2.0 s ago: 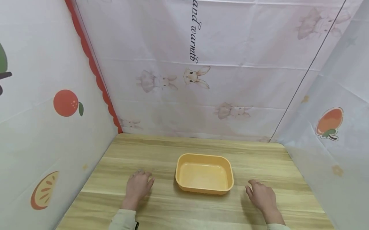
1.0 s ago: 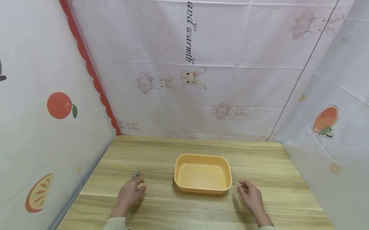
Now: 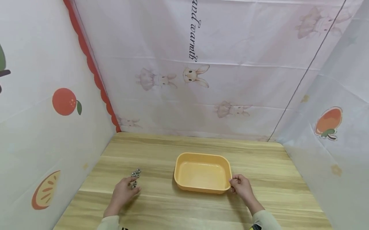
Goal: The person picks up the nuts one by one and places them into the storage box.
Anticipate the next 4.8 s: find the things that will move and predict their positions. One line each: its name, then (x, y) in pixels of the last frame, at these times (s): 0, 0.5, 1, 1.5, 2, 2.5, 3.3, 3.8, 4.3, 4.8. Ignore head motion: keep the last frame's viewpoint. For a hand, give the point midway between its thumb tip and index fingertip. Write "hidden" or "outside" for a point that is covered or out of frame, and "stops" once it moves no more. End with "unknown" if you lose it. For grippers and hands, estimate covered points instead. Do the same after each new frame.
silver hex nut: (134, 185) (134, 185) (134, 186) (132, 186) (135, 184) (148, 181) (166, 176) (177, 171) (183, 166) (189, 162)
left hand: (136, 183) (132, 184) (133, 186) (133, 186) (134, 184) (147, 181) (164, 176) (175, 171) (181, 167) (188, 163)

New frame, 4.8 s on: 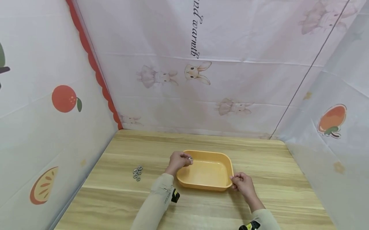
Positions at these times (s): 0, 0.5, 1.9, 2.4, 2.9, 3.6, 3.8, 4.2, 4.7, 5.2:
silver hex nut: (190, 160) (193, 160) hidden hidden (182, 174) stops
left hand: (189, 160) (190, 162) (187, 164) (181, 169) (175, 171) (161, 172) (157, 172) (149, 172) (141, 172) (135, 174)

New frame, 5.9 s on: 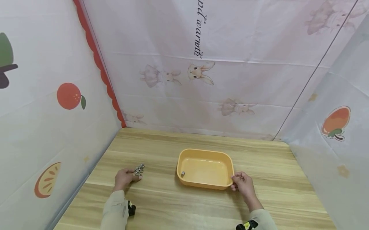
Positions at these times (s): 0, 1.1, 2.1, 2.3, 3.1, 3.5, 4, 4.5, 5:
silver hex nut: (137, 174) (135, 174) (142, 170) (144, 168) (154, 169) (162, 168) (170, 164) (176, 163) (183, 161)
left hand: (136, 174) (134, 176) (141, 171) (143, 170) (153, 169) (160, 168) (169, 165) (175, 164) (181, 163)

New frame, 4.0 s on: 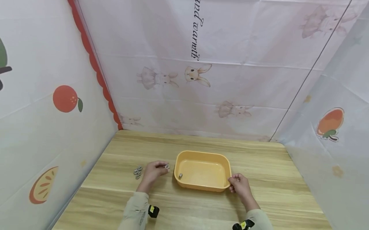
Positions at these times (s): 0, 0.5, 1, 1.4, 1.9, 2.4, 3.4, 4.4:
silver hex nut: (167, 166) (173, 165) (180, 164) (184, 162) (189, 162) (191, 164) hidden (191, 164)
left hand: (166, 167) (172, 166) (178, 165) (182, 163) (187, 163) (189, 165) (192, 167) (185, 170)

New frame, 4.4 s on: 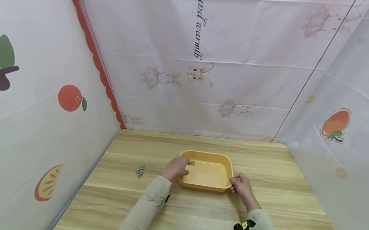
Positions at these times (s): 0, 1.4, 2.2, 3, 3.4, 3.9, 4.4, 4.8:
left hand: (187, 169) (162, 165) (147, 166) (137, 170) (134, 170) (135, 170) (136, 171) (135, 168)

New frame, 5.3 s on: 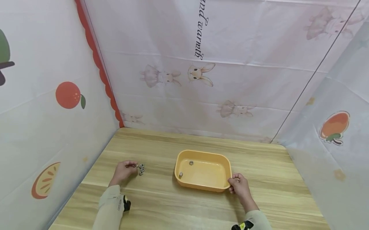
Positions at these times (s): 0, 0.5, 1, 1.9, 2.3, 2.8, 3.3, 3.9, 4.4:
silver hex nut: (137, 165) (144, 167) (152, 165) (167, 163) (173, 161) (179, 162) (183, 161) (190, 163) hidden
left hand: (135, 166) (143, 167) (151, 166) (166, 163) (172, 163) (178, 163) (182, 164) (188, 165) (186, 166)

